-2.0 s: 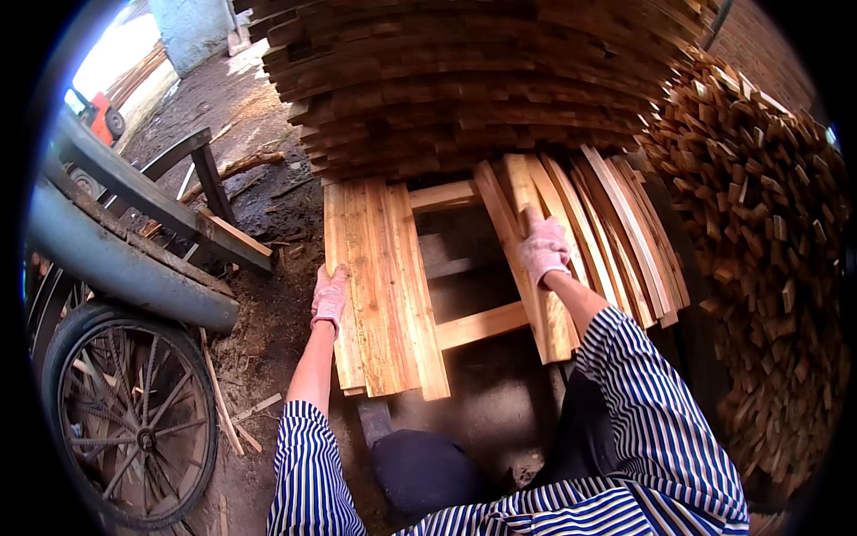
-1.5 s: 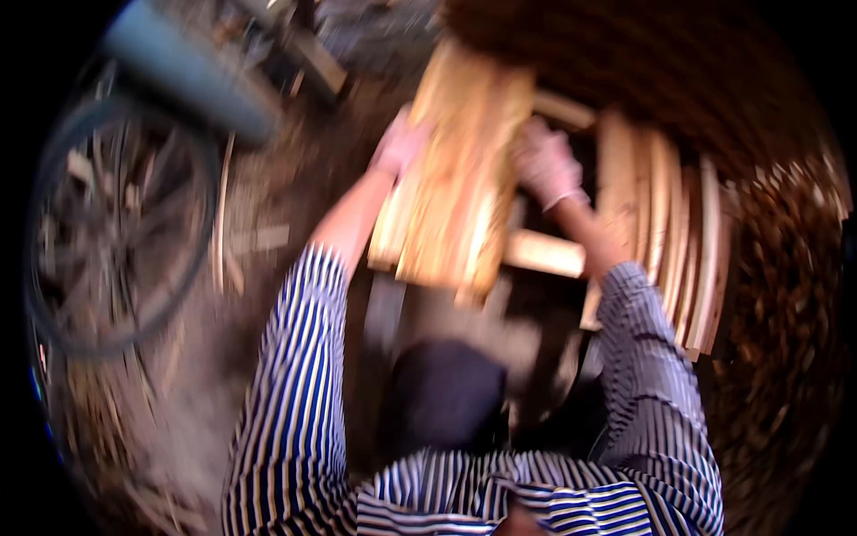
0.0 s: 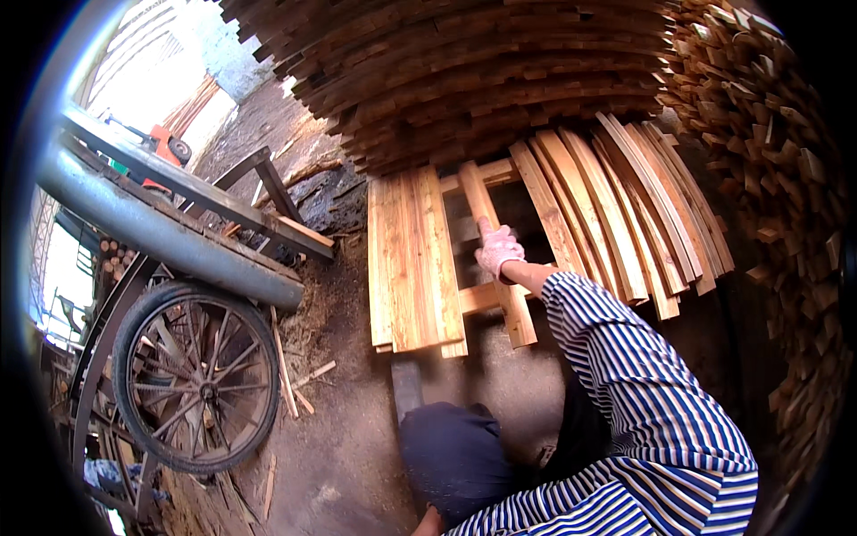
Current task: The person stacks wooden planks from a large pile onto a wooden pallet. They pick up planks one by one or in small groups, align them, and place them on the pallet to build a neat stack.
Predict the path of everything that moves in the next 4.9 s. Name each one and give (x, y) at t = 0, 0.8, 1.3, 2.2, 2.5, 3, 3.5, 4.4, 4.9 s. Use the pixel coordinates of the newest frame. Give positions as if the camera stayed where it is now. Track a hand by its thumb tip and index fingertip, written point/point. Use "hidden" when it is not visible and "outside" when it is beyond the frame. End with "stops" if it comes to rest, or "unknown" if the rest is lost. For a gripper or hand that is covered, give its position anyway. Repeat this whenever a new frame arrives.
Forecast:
wooden plank: (495, 255) (456, 257) hidden hidden hidden hidden hidden hidden hidden
wooden plank: (549, 217) (512, 237) (462, 249) (467, 242) (467, 242) (467, 242) hidden hidden hidden
small bunch of wooden planks: hidden hidden hidden (601, 206) (609, 191) (565, 223) (475, 241) (468, 251) (472, 249)
wooden plank: hidden hidden hidden hidden (567, 215) (603, 213) (496, 226) stops
wooden plank: hidden hidden hidden hidden hidden (623, 218) (623, 218) (590, 229) (516, 238)
left hand: (445, 449)/(457, 449) (382, 262)/(360, 264) (390, 259)/(371, 259) (384, 261)/(361, 258) (531, 211)/(520, 204) (552, 197)/(542, 210) (460, 217)/(462, 231) (443, 226)/(448, 235) (455, 220)/(460, 232)
right hand: (481, 253)/(486, 222) (508, 219)/(510, 204) (458, 235)/(478, 219) (584, 206)/(604, 192) (590, 203)/(601, 178) (588, 233)/(603, 203) (503, 225)/(512, 212) (587, 237)/(587, 197) (512, 228)/(522, 202)

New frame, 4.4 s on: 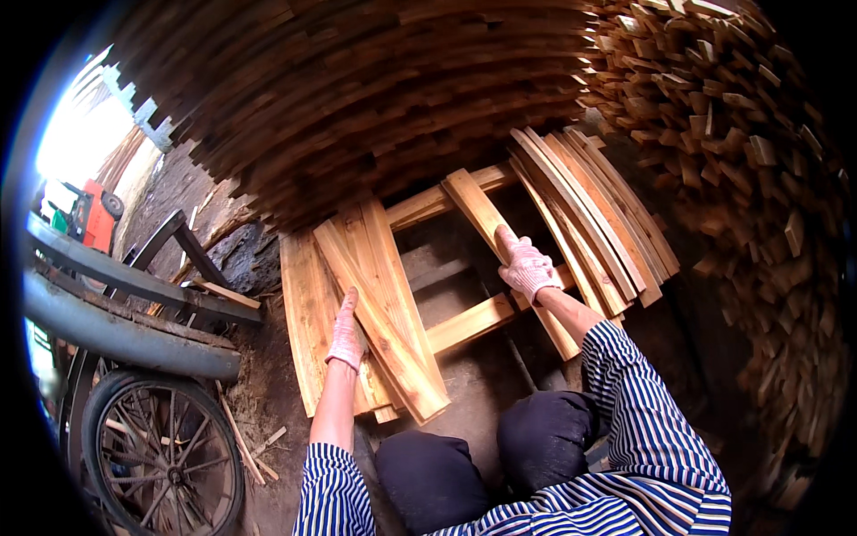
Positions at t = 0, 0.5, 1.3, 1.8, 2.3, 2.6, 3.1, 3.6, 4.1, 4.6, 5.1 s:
small bunch of wooden planks: (379, 322) (386, 318) (402, 295) (431, 287) stops
wooden plank: (512, 261) (434, 286) (412, 292) hidden hidden hidden hidden hidden hidden hidden hidden
wooden plank: (585, 210) (585, 210) (585, 210) (585, 210) (611, 208) (541, 241) (482, 267) stops
wooden plank: hidden hidden hidden hidden hidden hidden (553, 246) (541, 265) (543, 271) (479, 266) (512, 253)
wooden plank: hidden hidden hidden hidden hidden hidden hidden (608, 234) (608, 234) (608, 234) (559, 238)
left hand: (354, 289)/(363, 293) (364, 283)/(375, 288) (371, 273)/(393, 284) (419, 308)/(384, 280) (424, 305)/(392, 275) (401, 317)/(368, 289) (409, 312)/(376, 284) (415, 308)/(381, 279) (419, 305)/(385, 277) (397, 320)/(363, 292) (402, 315)/(369, 287)
right hand: (509, 272)/(504, 229) (426, 279)/(434, 247) (394, 323)/(403, 266) (430, 277)/(439, 255) (594, 202)/(603, 191) (523, 224)/(527, 215) (488, 229)/(503, 207) (516, 253)/(533, 220) (521, 270)/(527, 237) (474, 244)/(484, 221) (529, 250)/(534, 217)

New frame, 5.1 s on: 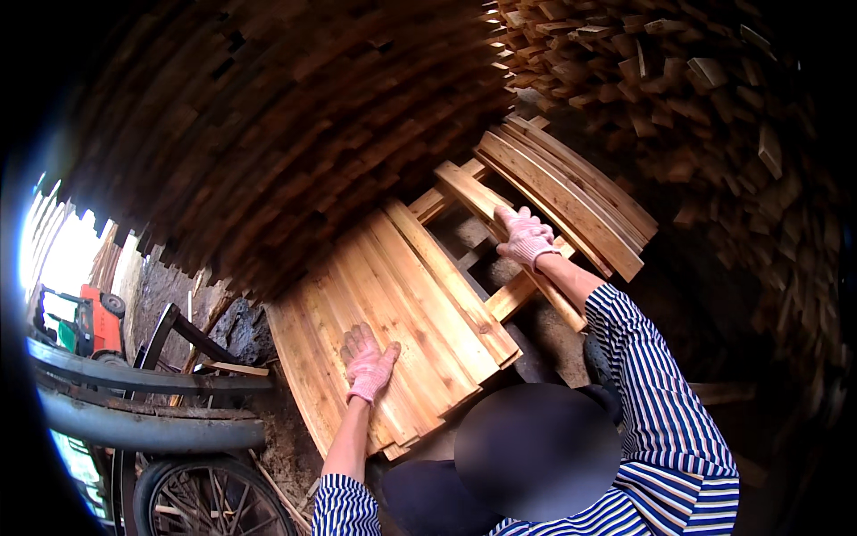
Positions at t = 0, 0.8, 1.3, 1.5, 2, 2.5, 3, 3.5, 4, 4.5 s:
wooden plank: (513, 241) (488, 257) (488, 257) (488, 257) hidden hidden hidden hidden hidden hidden
wooden plank: (562, 204) (578, 199) (530, 223) (514, 237) (501, 229) (501, 229) hidden hidden hidden hidden
wooden plank: hidden hidden (570, 184) (570, 184) (542, 188) (536, 142) (536, 142) hidden hidden hidden
wooden plank: hidden hidden hidden (607, 175) (607, 175) (608, 166) (501, 222) (512, 204) stops
wooden plank: hidden hidden hidden hidden hidden (596, 128) (596, 128) (597, 162) (570, 181) (520, 223)
left hand: (397, 345)/(361, 326) (406, 339)/(370, 317) (405, 342)/(369, 321) (408, 335)/(372, 313) (406, 347)/(371, 322) (481, 272)/(446, 240) (486, 286)/(434, 245) (490, 278)/(440, 234) (487, 283)/(437, 239) (484, 284)/(433, 241)
right hand: (504, 251)/(502, 215) (553, 185)/(549, 170) (500, 209)/(504, 188) (487, 208)/(491, 196) (541, 224)/(545, 194) (601, 173)/(598, 144) (504, 220)/(509, 207) (564, 197)/(573, 163) (548, 195)/(548, 170) (566, 168)/(568, 141)

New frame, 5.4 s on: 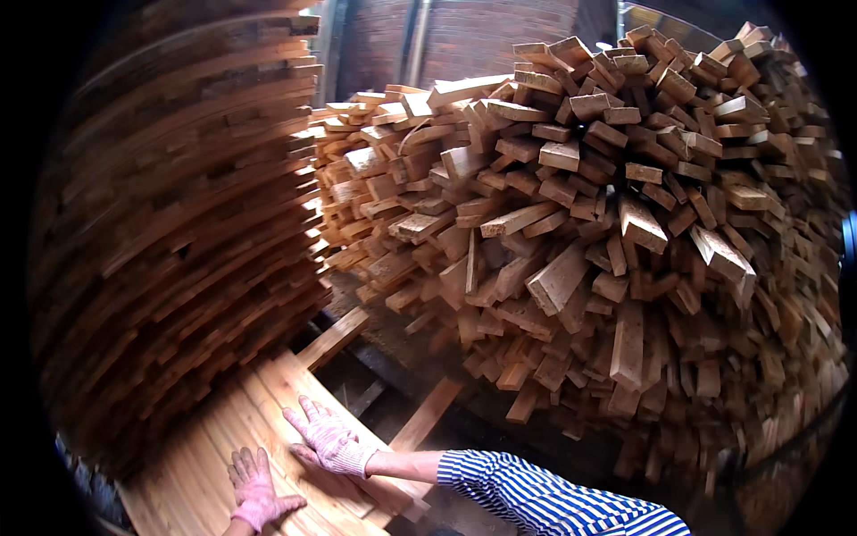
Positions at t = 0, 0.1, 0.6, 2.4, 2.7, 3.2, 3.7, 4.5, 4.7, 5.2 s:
wooden plank: (348, 429) (341, 427) (330, 409) stops
wooden plank: hidden hidden hidden (698, 18) (680, 35) outside hidden (170, 367) (279, 368) (358, 340)
wooden plank: hidden hidden hidden hidden hidden (644, 53) (324, 35) (188, 438) (303, 446) (369, 382)
wooden plank: hidden hidden hidden hidden hidden (624, 19) (262, 6) (180, 462) (285, 519) (302, 494)
wooden plank: hidden hidden hidden hidden hidden (613, 6) outside (160, 453) (265, 517) (279, 488)
left hand: (299, 501)/(249, 449) (293, 491)/(249, 436) (255, 445)/(237, 402) (601, 46)/(586, 66) (596, 41)/(577, 51) outside/(570, 43) unknown
right hand: (294, 446)/(286, 406) (294, 434)/(288, 395) (315, 486)/(320, 453) outside/(613, 1) (605, 45)/(599, 61) (664, 42)/(637, 65) unknown

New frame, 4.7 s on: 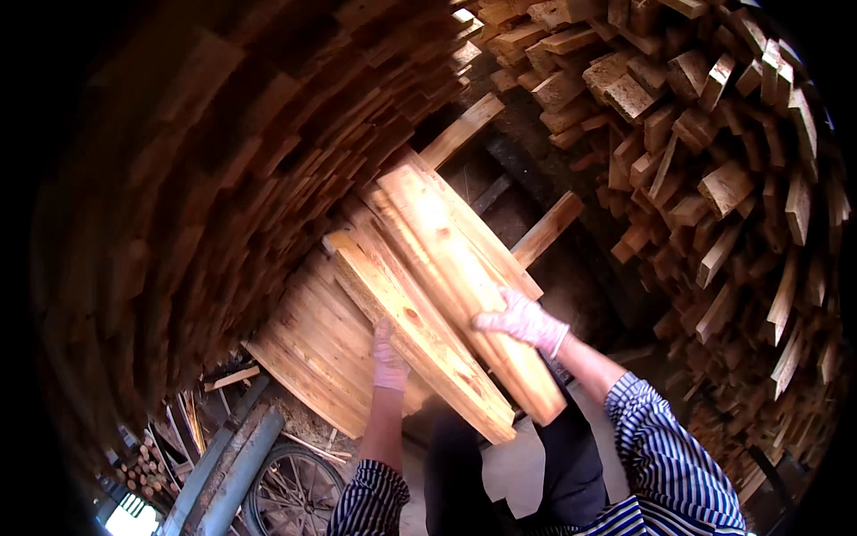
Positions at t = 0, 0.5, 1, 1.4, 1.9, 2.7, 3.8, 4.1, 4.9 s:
wooden plank: (471, 281) (513, 171) (464, 222) (473, 221) (473, 221) (473, 221) (473, 221) hidden hidden
wooden plank: (458, 292) (500, 183) (517, 191) (481, 220) (490, 212) (490, 212) (490, 212) hidden hidden
wooden plank: (422, 332) (432, 301) (432, 297) (431, 287) (431, 284) (514, 177) (517, 193) (517, 193) hidden
wooden plank: (411, 343) (415, 312) (413, 308) (416, 302) (410, 309) (438, 295) (509, 180) (520, 189) (520, 189)
left hand: (381, 320)/(391, 308) (414, 286)/(395, 295) (419, 277)/(402, 293) (416, 277)/(409, 283) (419, 293)/(418, 298) (416, 258)/(413, 265) (460, 295)/(428, 237) (457, 246)/(424, 218) unknown
right hand: (473, 325)/(471, 288) (512, 203)/(522, 164) (466, 246)/(463, 214) (473, 208)/(481, 188) (436, 310)/(440, 272) (502, 180)/(500, 153) (507, 177)/(501, 158) (516, 283)/(534, 248) (623, 357)/(641, 325)

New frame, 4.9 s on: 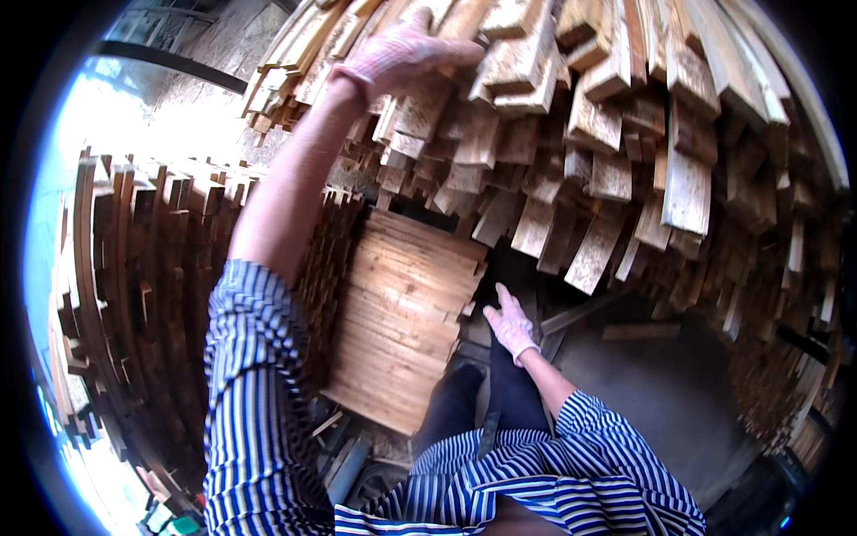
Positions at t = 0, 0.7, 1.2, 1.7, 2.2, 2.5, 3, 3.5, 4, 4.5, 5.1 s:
wooden plank: (449, 47) (392, 70) (356, 262) (395, 417) (423, 452) (407, 434) (404, 272) (425, 243) (428, 244) (442, 254) (442, 254)
wooden plank: (428, 54) (365, 77) (364, 263) (408, 411) (434, 449) (423, 429) (418, 331) (413, 314) (405, 314) (404, 245) (438, 209)
left hand: (458, 89)/(462, 71) (375, 96)/(368, 91) (434, 377)/(400, 358) (393, 404)/(408, 388) (412, 440)/(421, 424) (399, 431)/(407, 408) (374, 323)/(392, 313) (375, 300)/(394, 291) (374, 306)/(393, 300) (389, 249)/(381, 237) (439, 256)/(411, 240)
right hand: (488, 311)/(501, 285) (470, 314)/(477, 292) (378, 314)/(403, 243) (411, 442)/(401, 394) (423, 469)/(409, 437) (413, 445)/(403, 419) (429, 279)/(419, 261) (415, 229)/(418, 216) (410, 231)/(415, 224) (419, 237)/(404, 239) (421, 212)/(417, 201)

